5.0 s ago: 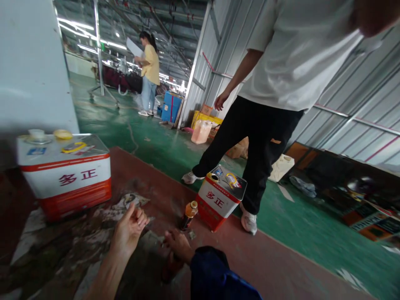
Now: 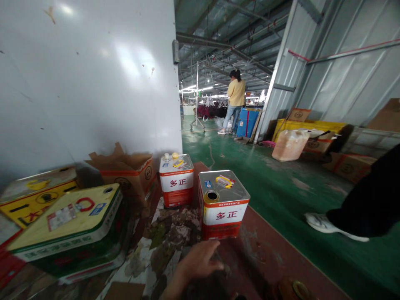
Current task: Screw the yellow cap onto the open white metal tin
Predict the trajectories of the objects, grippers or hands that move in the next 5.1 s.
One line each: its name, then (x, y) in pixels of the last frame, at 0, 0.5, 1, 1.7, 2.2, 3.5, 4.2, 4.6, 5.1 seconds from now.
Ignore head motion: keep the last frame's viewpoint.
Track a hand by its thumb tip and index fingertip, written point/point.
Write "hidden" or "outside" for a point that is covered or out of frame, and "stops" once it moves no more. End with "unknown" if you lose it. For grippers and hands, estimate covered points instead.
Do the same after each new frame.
yellow cap: (175, 156) (175, 156) (175, 156) (175, 156) (175, 156) (181, 145) (191, 157) (193, 168) (203, 179)

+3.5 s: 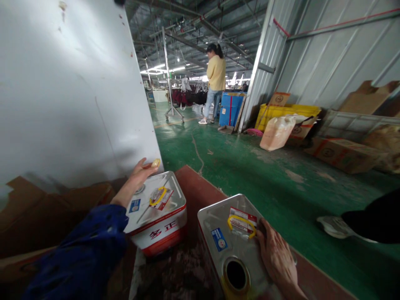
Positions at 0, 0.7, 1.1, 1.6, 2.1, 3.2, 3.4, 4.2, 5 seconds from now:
yellow cap: (156, 164) (180, 198) (189, 220) (217, 257) hidden (240, 275) (243, 276) stops
left hand: (158, 170)/(149, 159) (180, 207)/(176, 194) (193, 232)/(182, 208) (209, 268)/(226, 232) (222, 274)/(257, 257) (243, 284)/(255, 276) (247, 290)/(251, 283) outside/(255, 284) (263, 230)/(256, 203)

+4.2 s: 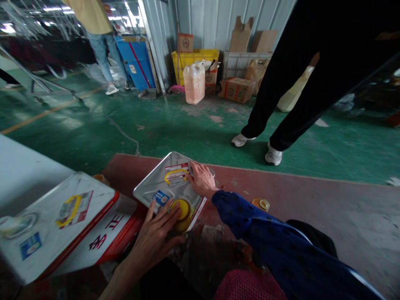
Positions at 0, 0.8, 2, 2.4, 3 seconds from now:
left hand: (182, 236)/(183, 209) (167, 172)/(156, 153) (125, 167)/(147, 160) (134, 172)/(130, 166) (163, 183)/(147, 170)

